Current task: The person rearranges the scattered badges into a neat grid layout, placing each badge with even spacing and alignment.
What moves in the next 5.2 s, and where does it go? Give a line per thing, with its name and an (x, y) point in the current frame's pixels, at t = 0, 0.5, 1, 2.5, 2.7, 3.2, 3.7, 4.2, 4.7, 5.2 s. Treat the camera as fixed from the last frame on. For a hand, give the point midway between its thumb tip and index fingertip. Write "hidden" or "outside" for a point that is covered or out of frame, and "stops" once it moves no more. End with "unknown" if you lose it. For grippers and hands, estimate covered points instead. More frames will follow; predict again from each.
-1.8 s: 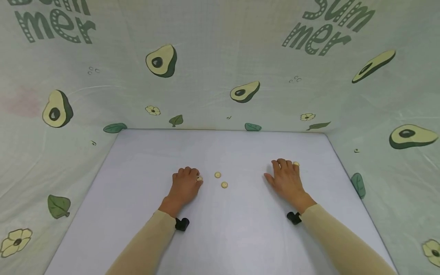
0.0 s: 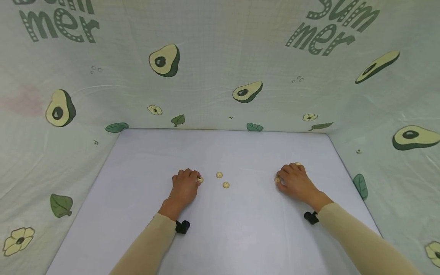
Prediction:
round cream badge: (278, 180) (277, 180) (276, 180) (261, 153) stops
right hand: (281, 181) (281, 182) (280, 181) (264, 154) (264, 153) (264, 153) (264, 154) (277, 162) (291, 176) (290, 178)

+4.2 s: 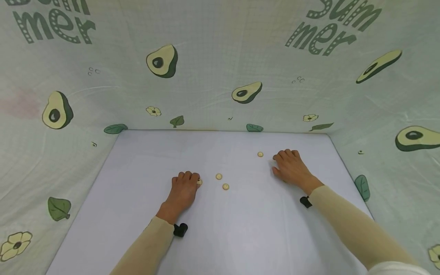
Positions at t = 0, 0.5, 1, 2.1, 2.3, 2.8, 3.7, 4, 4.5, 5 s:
round cream badge: (285, 178) (285, 178) (286, 178) (285, 179) (284, 179) (284, 180) (277, 173) (273, 166) (265, 156) (253, 154)
right hand: (277, 163) (291, 177) (290, 180) (289, 181) (289, 181) (288, 182) (282, 174) (277, 166) (268, 156) (256, 154)

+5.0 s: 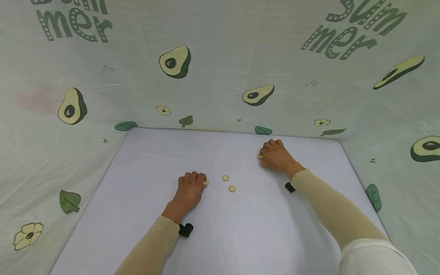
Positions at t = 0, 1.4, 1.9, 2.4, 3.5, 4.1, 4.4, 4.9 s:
right hand: (265, 157) (257, 158) (258, 156) (276, 157) (303, 180) (301, 180) stops

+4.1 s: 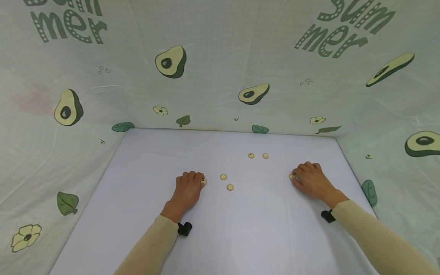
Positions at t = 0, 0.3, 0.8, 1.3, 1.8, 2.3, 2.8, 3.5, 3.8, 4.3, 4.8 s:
round cream badge: (291, 176) (292, 176) (291, 175) (279, 165) (267, 158) (251, 156) (236, 154) stops
right hand: (297, 178) (296, 178) (295, 176) (284, 166) (271, 159) (256, 156) (240, 155) stops

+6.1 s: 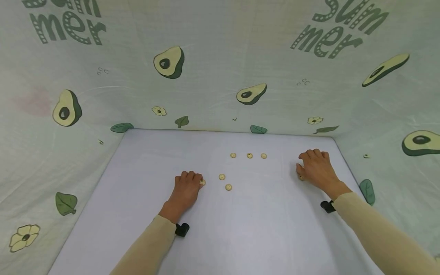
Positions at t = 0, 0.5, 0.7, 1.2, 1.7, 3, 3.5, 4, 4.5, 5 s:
round cream badge: (302, 178) (302, 178) (301, 176) (298, 179) (298, 179) (273, 167) (270, 168) stops
right hand: (304, 163) (311, 175) (310, 179) (305, 181) (304, 180) (278, 169) (274, 170) stops

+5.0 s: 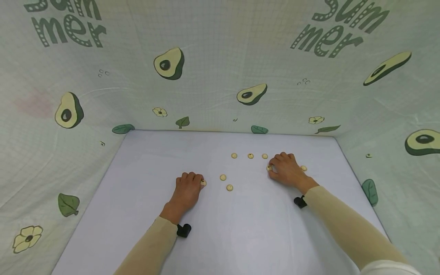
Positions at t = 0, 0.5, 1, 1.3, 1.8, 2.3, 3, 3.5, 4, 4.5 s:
round cream badge: (301, 171) (301, 171) (301, 171) (301, 170) (301, 171) (300, 173) (299, 173) (291, 170) (279, 167) (269, 167)
right hand: (274, 169) (295, 164) (309, 166) (307, 171) (305, 172) (305, 174) (304, 174) (295, 171) (283, 168) (273, 168)

